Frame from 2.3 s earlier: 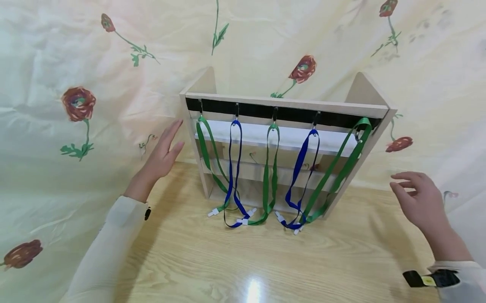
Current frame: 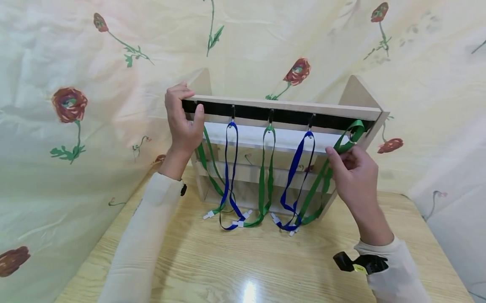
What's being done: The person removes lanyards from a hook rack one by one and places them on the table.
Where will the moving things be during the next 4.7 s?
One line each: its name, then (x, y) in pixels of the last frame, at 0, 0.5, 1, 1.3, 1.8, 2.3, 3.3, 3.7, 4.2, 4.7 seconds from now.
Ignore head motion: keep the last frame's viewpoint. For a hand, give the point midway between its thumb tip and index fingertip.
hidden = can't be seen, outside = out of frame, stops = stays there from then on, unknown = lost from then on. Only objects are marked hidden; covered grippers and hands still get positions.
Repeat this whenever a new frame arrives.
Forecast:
green lanyard: (327, 173) (328, 170) (330, 160) (336, 153) (338, 151) (346, 149) (370, 154) (394, 155) (417, 164) (435, 169)
right hand: (339, 154) (344, 154) (350, 150) (356, 149) (367, 148) (374, 149) (405, 152) (431, 156) (451, 160) (470, 151)

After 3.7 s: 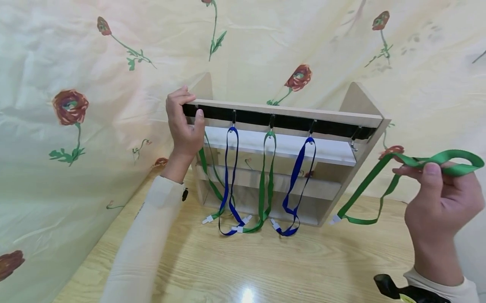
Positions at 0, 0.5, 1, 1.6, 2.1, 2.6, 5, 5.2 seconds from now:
green lanyard: (395, 162) (417, 171) (435, 176) (431, 169) (428, 171) (430, 167) (391, 206) (390, 205)
right hand: (433, 164) (453, 168) (472, 159) (453, 149) (447, 149) (451, 149) (420, 205) (414, 198)

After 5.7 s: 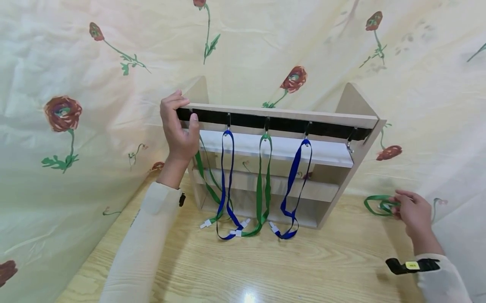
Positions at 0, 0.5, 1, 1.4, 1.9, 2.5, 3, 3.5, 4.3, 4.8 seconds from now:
blue lanyard: (294, 189) (294, 189) (294, 189) (294, 189) (294, 189) (294, 189) (294, 189) (291, 185) (299, 187) (308, 203)
right hand: (404, 194) (397, 179) (392, 171) (387, 172) (375, 177) (339, 183) (311, 185) (303, 185) (303, 191) (313, 195)

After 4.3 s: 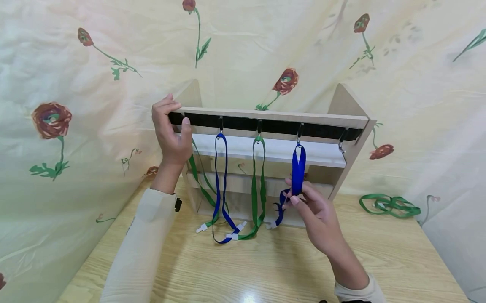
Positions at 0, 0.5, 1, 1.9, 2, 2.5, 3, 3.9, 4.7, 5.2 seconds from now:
blue lanyard: (293, 189) (302, 204) (311, 198) (369, 188) (372, 187) (367, 180) (372, 169) (365, 185) (348, 196) (346, 201)
right hand: (297, 192) (307, 196) (326, 191) (395, 170) (395, 168) (389, 156) (391, 144) (383, 173) (373, 182) (366, 184)

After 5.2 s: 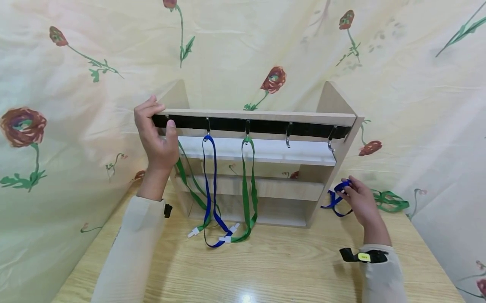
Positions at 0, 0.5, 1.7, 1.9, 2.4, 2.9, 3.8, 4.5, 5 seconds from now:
right hand: (356, 181) (346, 190) (355, 186) (350, 186) (354, 178) (363, 165) (328, 171) (274, 176) (256, 170)

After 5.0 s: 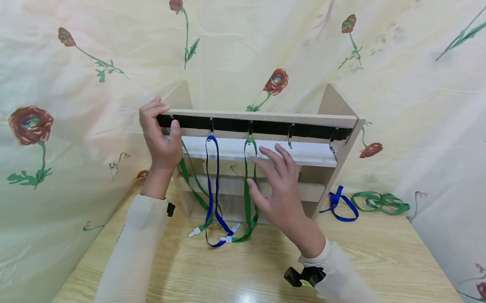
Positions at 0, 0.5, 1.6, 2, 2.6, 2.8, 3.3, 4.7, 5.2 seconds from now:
green lanyard: (250, 192) (249, 192) (257, 192) (275, 189) (307, 185) (323, 181) (372, 173) (411, 183) (403, 195)
right hand: (259, 170) (252, 156) (272, 153) (290, 149) (328, 137) (348, 130) (411, 117) (461, 141) (441, 157)

